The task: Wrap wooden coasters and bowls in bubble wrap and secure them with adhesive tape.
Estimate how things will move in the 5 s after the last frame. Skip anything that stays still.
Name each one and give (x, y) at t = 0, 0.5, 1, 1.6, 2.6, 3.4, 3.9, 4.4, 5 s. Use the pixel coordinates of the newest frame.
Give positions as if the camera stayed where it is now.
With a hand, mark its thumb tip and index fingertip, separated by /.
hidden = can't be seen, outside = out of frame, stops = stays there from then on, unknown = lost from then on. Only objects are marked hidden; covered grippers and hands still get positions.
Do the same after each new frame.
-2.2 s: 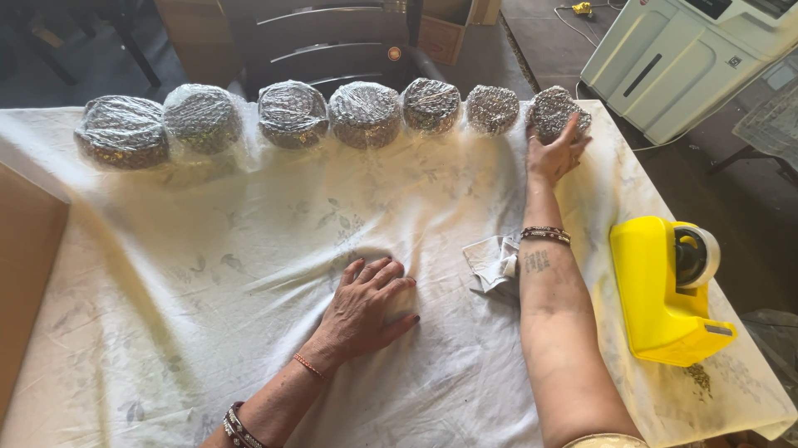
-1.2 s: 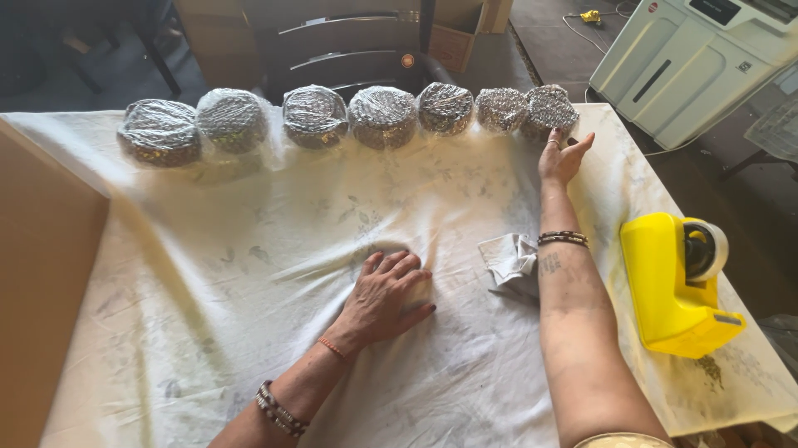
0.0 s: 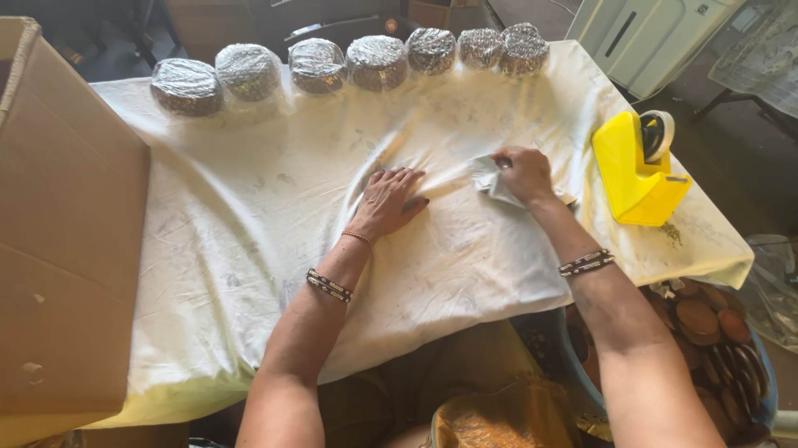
small white wiping cloth: (496, 182) (416, 184) (430, 183) (418, 174) hidden hidden hidden (410, 200) (414, 196)
left hand: (424, 203)/(421, 178) (414, 178)/(411, 177) (414, 180)/(419, 148) (415, 164)/(420, 157) (449, 189)/(440, 183) (447, 187)/(441, 182) (418, 170)/(411, 149) outside (74, 95)/outside
right hand: (497, 160)/(492, 157) (431, 170)/(429, 152) (448, 201)/(443, 181) (434, 188)/(452, 145) (425, 220)/(415, 212) (428, 214)/(413, 204) (409, 223)/(400, 202) stops

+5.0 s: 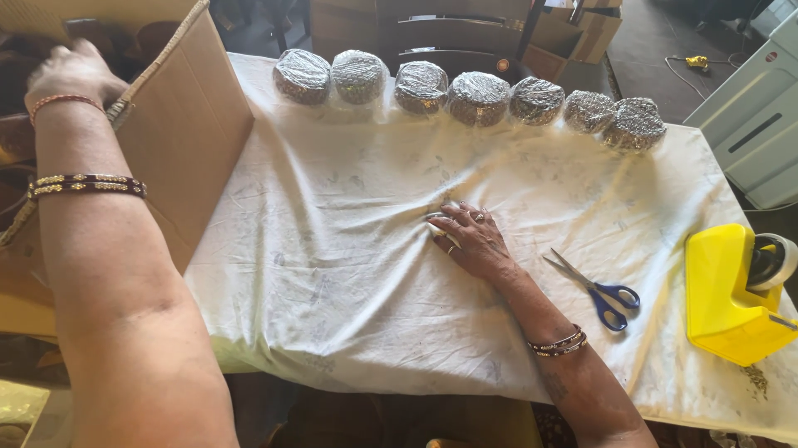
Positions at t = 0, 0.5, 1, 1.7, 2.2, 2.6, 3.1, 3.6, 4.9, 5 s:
small white wiping cloth: (439, 213) (439, 215) (438, 215) (496, 197) (464, 248) (504, 243) (489, 201) (475, 237) (463, 242) (474, 214)
small dark wooden bowl: hidden hidden hidden (463, 206) (474, 217) (482, 226) (477, 230) hidden hidden (471, 247)
left hand: (141, 94)/(85, 54) (133, 88)/(120, 78) unknown
right hand: (436, 240)/(431, 219) (436, 242)/(431, 220) (436, 240)/(430, 220) (505, 192)/(497, 183) (446, 232)/(449, 216) (500, 197)/(485, 195) (485, 207)/(478, 197) (458, 223)/(453, 215) (454, 239)/(448, 220) (474, 219)/(469, 204)

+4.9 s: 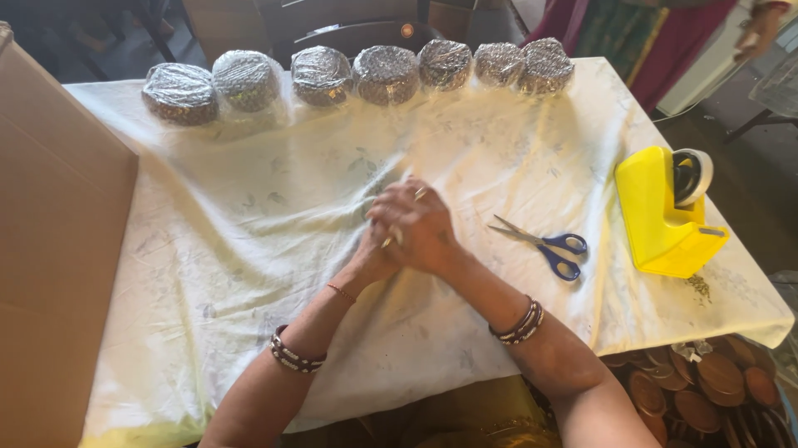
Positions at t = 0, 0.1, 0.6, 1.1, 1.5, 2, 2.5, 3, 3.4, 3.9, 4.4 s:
small white wiping cloth: (395, 233) (400, 201) (396, 239) (429, 190) (404, 233) (417, 190) (430, 187) (421, 187) (386, 224) (388, 232) (389, 197)
small dark wooden bowl: hidden (409, 233) (415, 228) (421, 222) (419, 220) (416, 218) (427, 217) (418, 217) (411, 218) (401, 220) (391, 222)
left hand: (423, 248)/(418, 219) (423, 254)/(414, 234) (425, 249)/(417, 210) (434, 257)/(427, 210) (423, 240)/(417, 223) (434, 248)/(418, 208) (433, 257)/(423, 228) (429, 247)/(407, 243) (425, 242)/(417, 222) (422, 242)/(414, 215) (384, 201)/(402, 187)
right hand: (385, 232)/(374, 215) (401, 206)/(392, 192) (384, 227)/(375, 212) (433, 177)/(428, 181) (389, 222)/(389, 211) (425, 177)/(412, 179) (432, 173)/(417, 176) (420, 180)/(411, 179) (389, 210)/(385, 205) (382, 216)/(377, 211) (403, 192)/(397, 172)

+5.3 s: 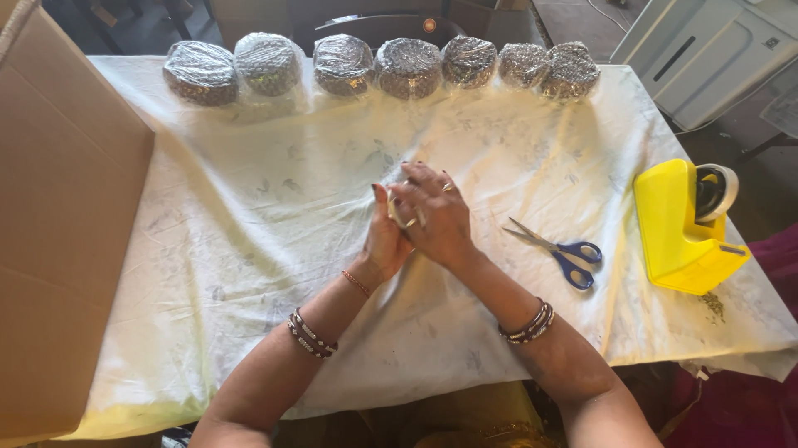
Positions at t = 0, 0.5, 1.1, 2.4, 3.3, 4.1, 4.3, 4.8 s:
small white wiping cloth: (399, 210) (452, 183) (432, 192) (409, 220) (447, 187) (425, 205) (455, 177) (412, 230)
small dark wooden bowl: (426, 214) (436, 213) (429, 219) hidden (440, 214) (426, 226) (442, 211) (436, 209)
left hand: (375, 184)/(423, 178) (440, 237)/(441, 204) (445, 247)/(440, 229) (441, 251)/(434, 240) (443, 249)/(434, 235) (449, 243)/(441, 229) (449, 250)/(440, 230) (449, 251)/(445, 220)
right hand: (404, 207)/(396, 185) (462, 169)/(457, 172) (436, 178)/(427, 176) (413, 206)/(409, 200) (446, 173)/(438, 171) (427, 194)/(422, 184) (455, 168)/(440, 169) (410, 219)/(407, 208)

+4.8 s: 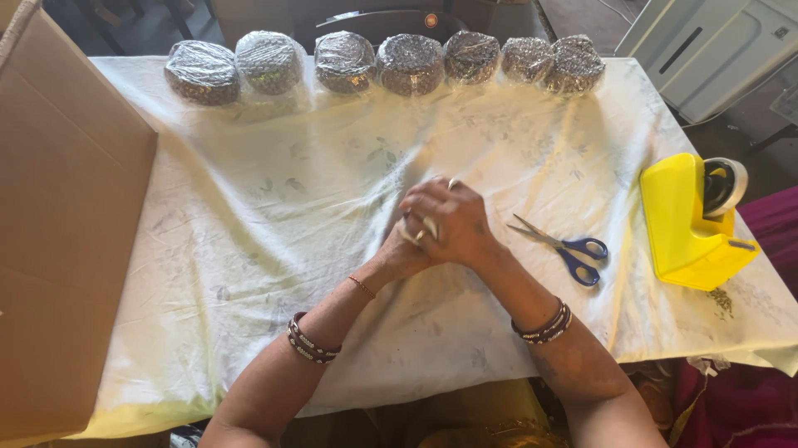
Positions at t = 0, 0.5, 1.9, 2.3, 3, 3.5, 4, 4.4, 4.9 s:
small white wiping cloth: (413, 229) (446, 182) (415, 172) (411, 186) (412, 196) (407, 189) (413, 188) (413, 228) (418, 231)
small dark wooden bowl: (437, 207) (430, 205) (393, 195) (405, 206) (405, 209) (401, 206) (398, 207) (401, 204) (406, 206)
left hand: (450, 250)/(447, 219) (442, 229)/(430, 190) (372, 172)/(389, 160) (409, 192)/(406, 160) (398, 188)/(407, 161) (409, 197)/(403, 160) (402, 197)/(401, 159) (394, 185)/(405, 163) (407, 196)/(408, 164)
right hand: (411, 218)/(407, 207) (449, 174)/(437, 176) (433, 195)/(434, 183) (421, 211)/(413, 195) (413, 221)/(398, 196) (418, 212)/(409, 192) (418, 200)/(407, 183) (419, 215)/(405, 205) (416, 216)/(408, 203)

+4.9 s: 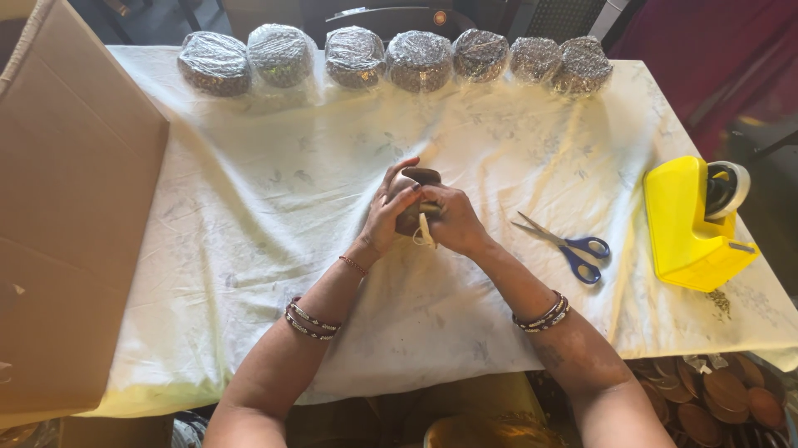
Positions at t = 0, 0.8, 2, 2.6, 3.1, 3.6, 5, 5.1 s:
small white wiping cloth: (425, 227) (424, 223) (433, 214) (429, 182) (422, 220) (430, 197) (425, 214) (425, 217)
left hand: (417, 191)/(417, 159) (414, 188)/(417, 163) (419, 193)/(424, 163) (410, 181)/(413, 161) (406, 180)/(417, 166) (396, 175)/(401, 158) (413, 188)/(418, 163) (412, 187)/(417, 163)
right hand: (424, 211)/(416, 198) (423, 211)/(415, 192) (427, 215)/(420, 196) (433, 192)/(434, 180) (423, 218)/(410, 200) (422, 210)/(420, 193) (427, 218)/(415, 195) (424, 220)/(412, 202)

